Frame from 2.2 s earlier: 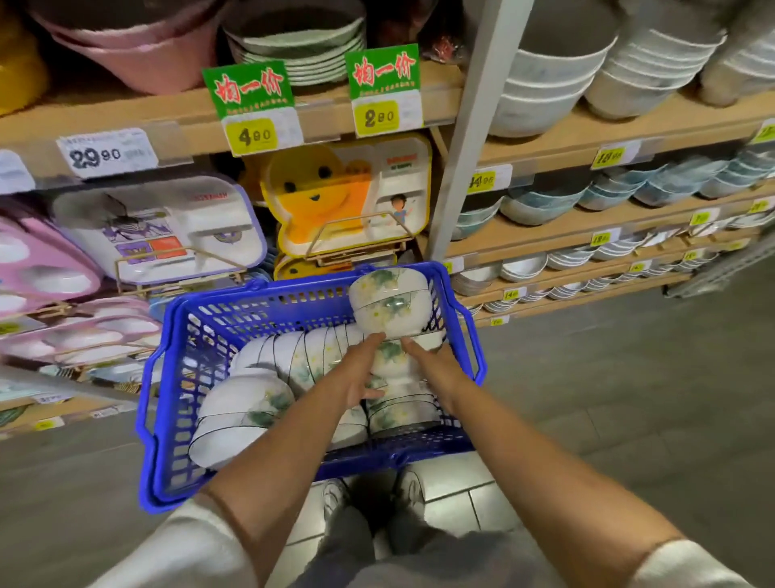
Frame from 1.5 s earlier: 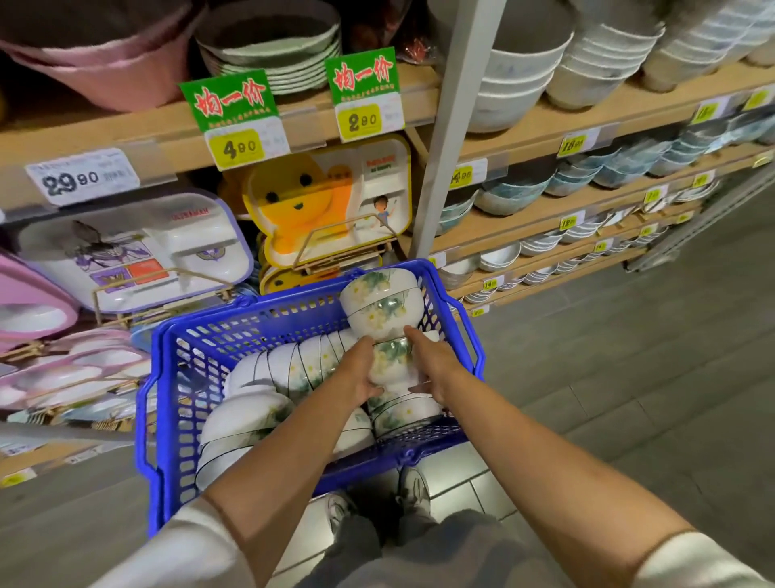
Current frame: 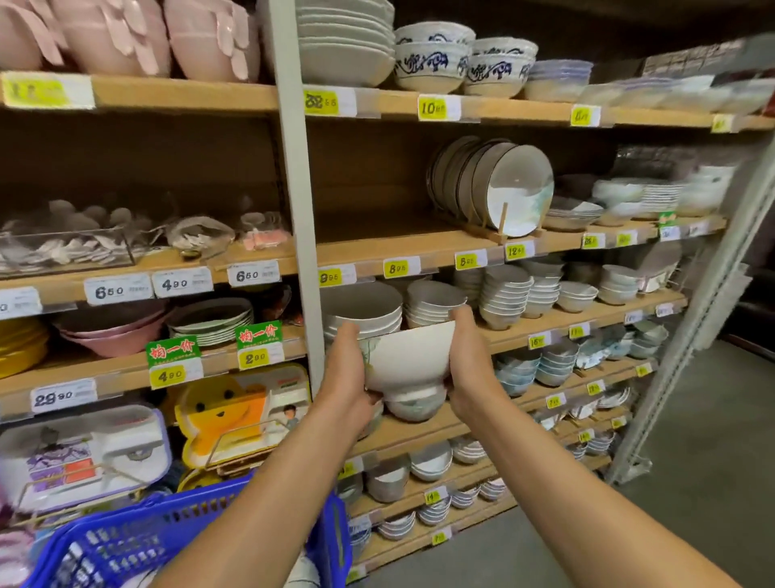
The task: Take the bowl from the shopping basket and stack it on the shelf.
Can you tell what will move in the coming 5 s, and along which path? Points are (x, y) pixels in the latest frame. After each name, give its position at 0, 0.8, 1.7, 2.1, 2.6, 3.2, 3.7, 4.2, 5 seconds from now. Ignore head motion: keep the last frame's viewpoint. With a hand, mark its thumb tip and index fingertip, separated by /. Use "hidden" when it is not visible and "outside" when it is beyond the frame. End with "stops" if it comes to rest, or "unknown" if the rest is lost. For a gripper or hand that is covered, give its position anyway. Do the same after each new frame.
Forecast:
white floral bowl: (407, 360) (406, 221) (373, 228) (372, 228) (363, 229) (374, 227) stops
left hand: (364, 327)/(379, 330) (375, 204)/(375, 206) (359, 211)/(330, 214) (346, 218)/(355, 214) (339, 218)/(326, 215) (347, 213)/(354, 218) (291, 420)/(317, 419) (186, 540)/(209, 538) (253, 493)/(269, 505)
right hand: (449, 312)/(432, 331) (436, 195)/(424, 207) (393, 206)/(386, 212) (396, 210)/(394, 207) (391, 215)/(385, 211) (419, 207)/(411, 207) (386, 373)/(379, 371) (312, 505)/(309, 512) (279, 490)/(318, 484)

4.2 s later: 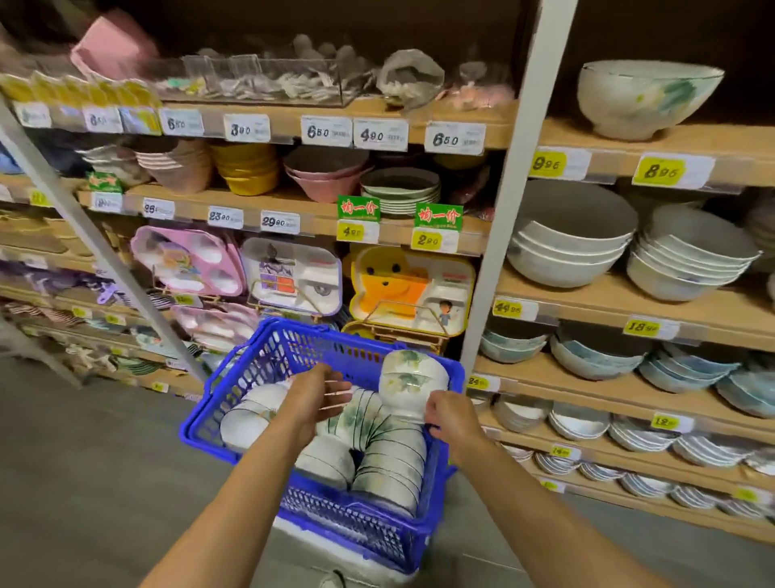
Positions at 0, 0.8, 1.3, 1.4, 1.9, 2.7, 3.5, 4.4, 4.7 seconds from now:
white floral bowl: (412, 392) (404, 391) (403, 398) (402, 401) (398, 399) (420, 307) outside (724, 5) outside
left hand: (328, 372)/(343, 379) (389, 361)/(399, 376) (395, 366)/(396, 385) (394, 366)/(390, 390) (383, 366)/(383, 387) (377, 260)/(403, 277) (747, 27)/outside outside outside
right hand: (432, 402)/(427, 406) (410, 370)/(446, 383) (416, 377)/(446, 394) (414, 378)/(445, 398) (402, 372)/(434, 396) (487, 282)/(449, 284) outside outside outside

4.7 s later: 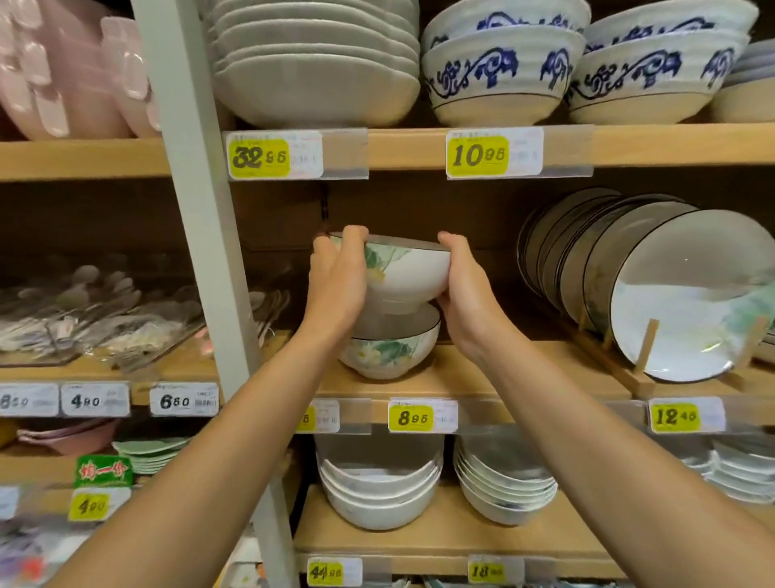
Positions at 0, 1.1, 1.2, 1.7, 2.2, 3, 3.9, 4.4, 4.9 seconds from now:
white floral bowl: (398, 272) (389, 295) (387, 298) (386, 309) (386, 309) (381, 312) stops
left hand: (359, 225)/(356, 233) (338, 269)/(329, 280) (339, 276)/(330, 285) (354, 294)/(333, 296) (347, 286)/(342, 296) (316, 330)/(308, 304) outside outside outside
right hand: (438, 237)/(422, 252) (427, 270)/(414, 263) (426, 274)/(413, 266) (427, 287)/(411, 281) (435, 279)/(421, 290) (468, 321)/(456, 308) outside outside outside

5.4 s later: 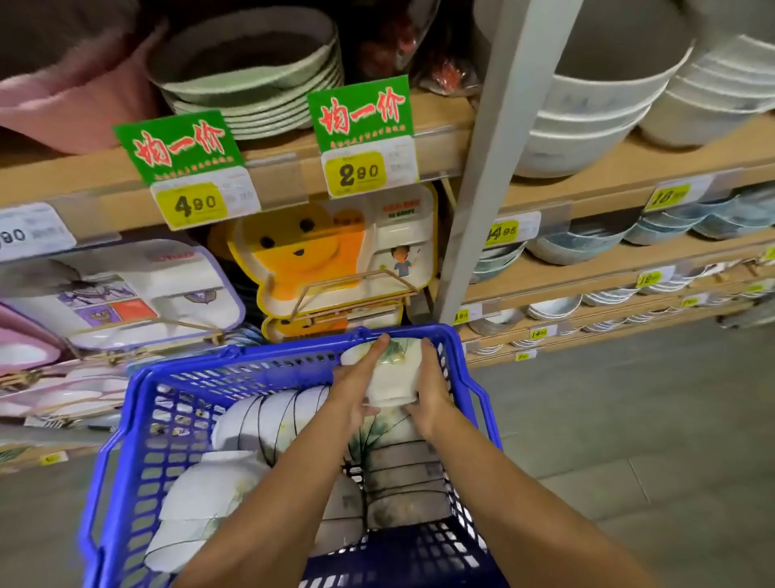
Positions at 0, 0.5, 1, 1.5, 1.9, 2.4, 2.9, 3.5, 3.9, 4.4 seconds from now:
white floral bowl: (390, 370) (389, 358) (507, 358) outside hidden hidden hidden hidden hidden outside
left hand: (389, 335)/(368, 363) (369, 321)/(366, 328) (453, 326)/(460, 286) unknown
right hand: (417, 339)/(396, 351) (441, 328)/(417, 328) (722, 329)/(554, 297) unknown

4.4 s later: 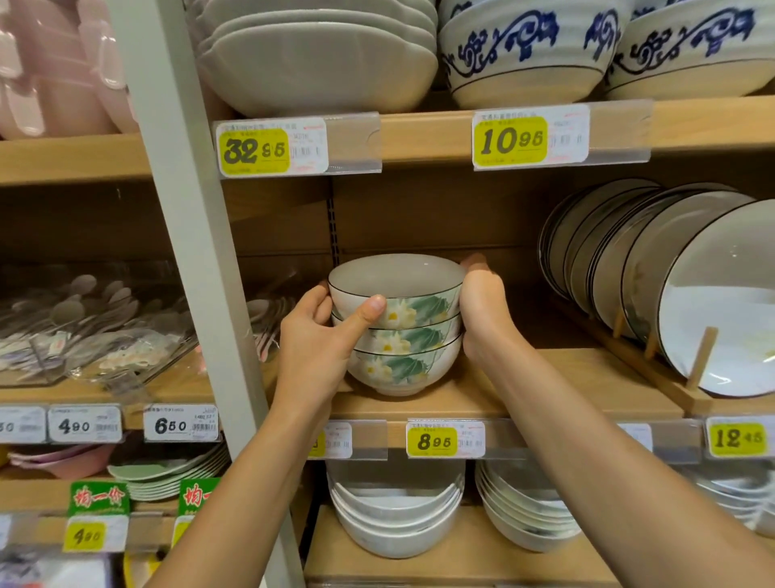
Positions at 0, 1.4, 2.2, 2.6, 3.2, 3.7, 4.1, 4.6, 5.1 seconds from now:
left hand: (383, 301)/(355, 274) (365, 338)/(302, 307) outside outside outside outside outside outside outside
right hand: (470, 262)/(446, 273) (494, 298)/(473, 293) outside outside outside outside outside outside outside

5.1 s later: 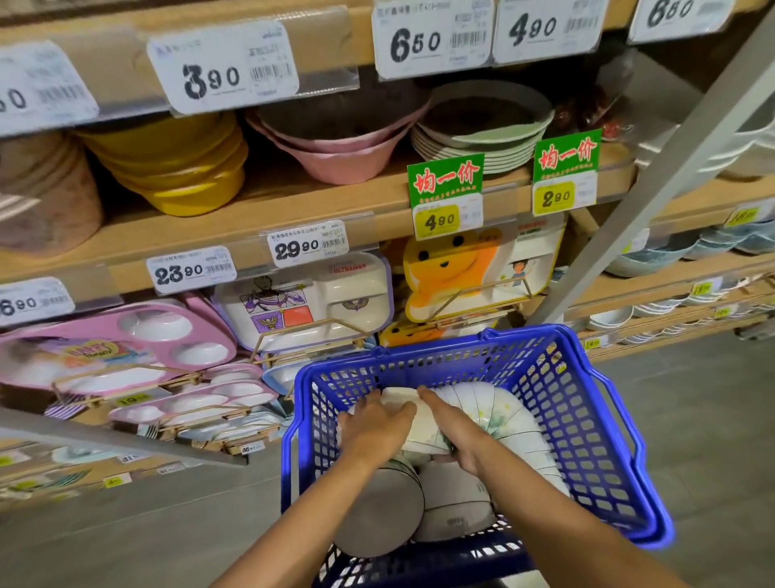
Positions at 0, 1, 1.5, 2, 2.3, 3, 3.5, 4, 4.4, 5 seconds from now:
white floral bowl: (412, 424) (571, 415) outside outside outside outside outside outside outside outside
left hand: (406, 401)/(384, 389) (520, 268)/(542, 317) unknown
right hand: (419, 384)/(413, 407) outside/(676, 253) outside unknown

